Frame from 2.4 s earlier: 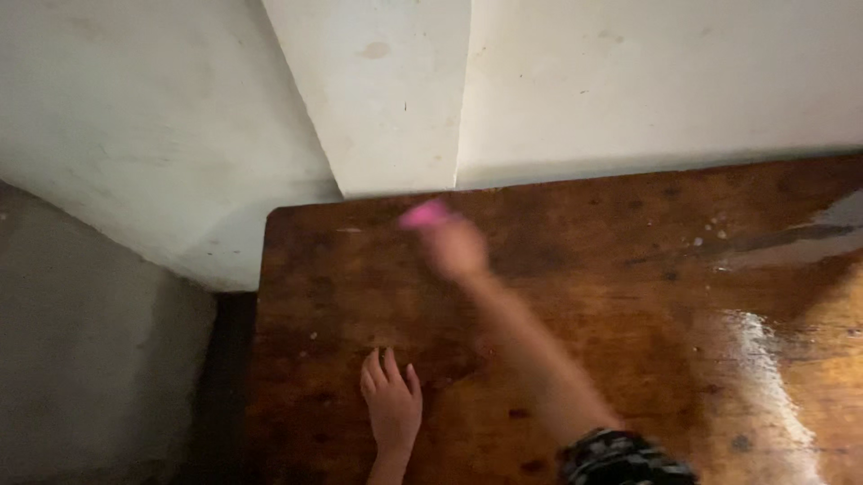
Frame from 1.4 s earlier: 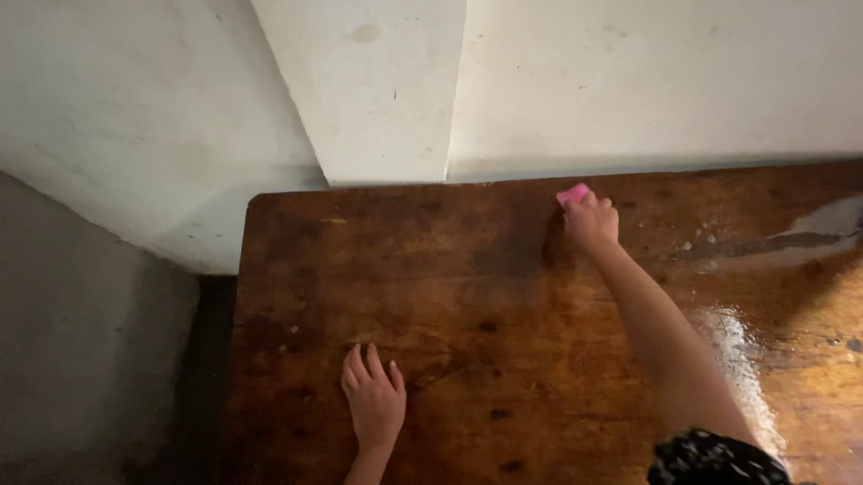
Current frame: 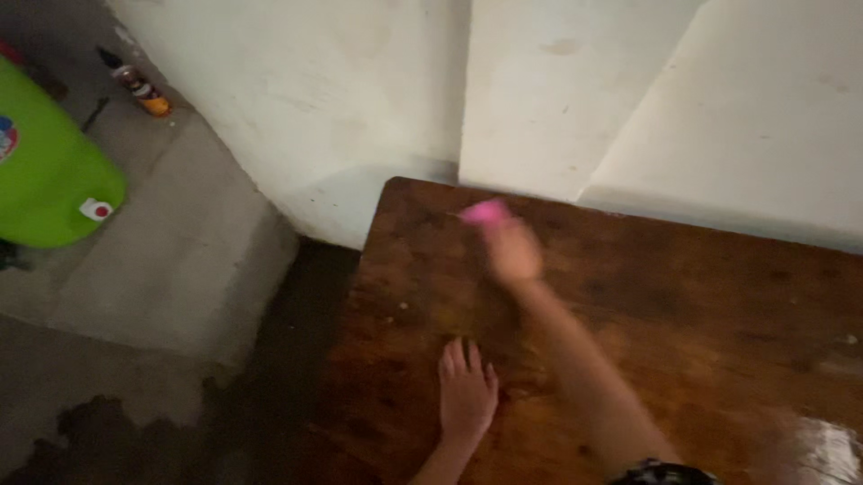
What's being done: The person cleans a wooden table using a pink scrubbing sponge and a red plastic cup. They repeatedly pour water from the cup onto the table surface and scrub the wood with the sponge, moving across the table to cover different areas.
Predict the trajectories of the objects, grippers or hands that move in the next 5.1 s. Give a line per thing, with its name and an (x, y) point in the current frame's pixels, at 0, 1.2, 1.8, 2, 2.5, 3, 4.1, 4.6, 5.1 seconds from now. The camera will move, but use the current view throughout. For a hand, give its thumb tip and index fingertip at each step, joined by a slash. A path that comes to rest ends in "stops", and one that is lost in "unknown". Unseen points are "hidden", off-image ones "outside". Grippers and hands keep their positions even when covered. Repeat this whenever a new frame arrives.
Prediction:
pink scrubbing sponge: (485, 214) (599, 258) (429, 268) (442, 219) (432, 194) (394, 207) (695, 391) outside (823, 281)
left hand: (490, 365)/(469, 346) (496, 362)/(475, 339) (489, 368)/(472, 342) (494, 367)/(473, 339) (495, 367)/(474, 340) (492, 360)/(476, 334) (554, 379)/(534, 356) (658, 385)/(615, 357) (662, 386)/(618, 358)
right hand: (489, 243)/(490, 234) (581, 279)/(593, 264) (433, 291)/(432, 279) (442, 239)/(445, 226) (436, 213)/(437, 199) (406, 237)/(403, 219) (709, 430)/(692, 402) outside (843, 305)/(826, 294)

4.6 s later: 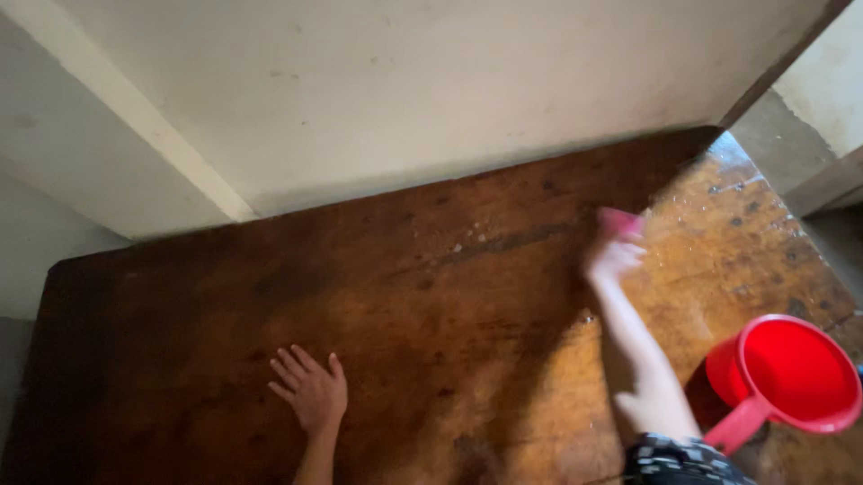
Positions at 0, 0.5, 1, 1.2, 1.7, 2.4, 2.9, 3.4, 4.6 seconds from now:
pink scrubbing sponge: (620, 225) (427, 217) (458, 175) (285, 258) (498, 188) (344, 252) (577, 323) (635, 430) (646, 259)
red plastic cup with handle: (787, 376) (787, 376) (787, 376) (787, 376) (787, 376) (787, 376) (787, 376) (787, 376) (578, 333)
left hand: (330, 356)/(287, 350) (335, 356)/(294, 349) (333, 358)/(289, 352) (333, 358)/(291, 350) (334, 360)/(291, 353) (338, 357)/(297, 348) (331, 356)/(289, 350) (405, 383)/(396, 385) (570, 372)/(569, 380)
right hand: (579, 237)/(605, 219) (440, 234)/(436, 228) (457, 190)/(457, 185) (307, 275)/(302, 265) (491, 218)/(491, 193) (368, 270)/(354, 255) (571, 349)/(568, 318) (615, 442)/(614, 410) (628, 285)/(621, 282)

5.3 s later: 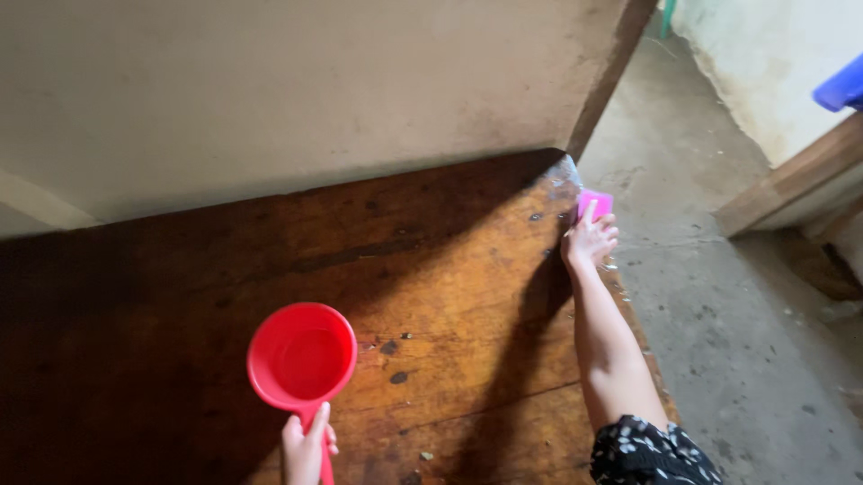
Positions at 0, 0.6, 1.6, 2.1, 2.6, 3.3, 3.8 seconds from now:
pink scrubbing sponge: (595, 207) (404, 180) (500, 209) (607, 474) outside hidden hidden
red plastic cup with handle: (302, 357) (297, 353) (414, 293) (409, 363) outside outside outside
left hand: (324, 405)/(326, 412) (320, 405)/(321, 409) (422, 342)/(424, 350) (416, 403)/(416, 414) outside outside outside
right hand: (573, 220)/(591, 196) (424, 201)/(404, 187) (509, 237)/(507, 206) outside/(599, 453) outside outside outside

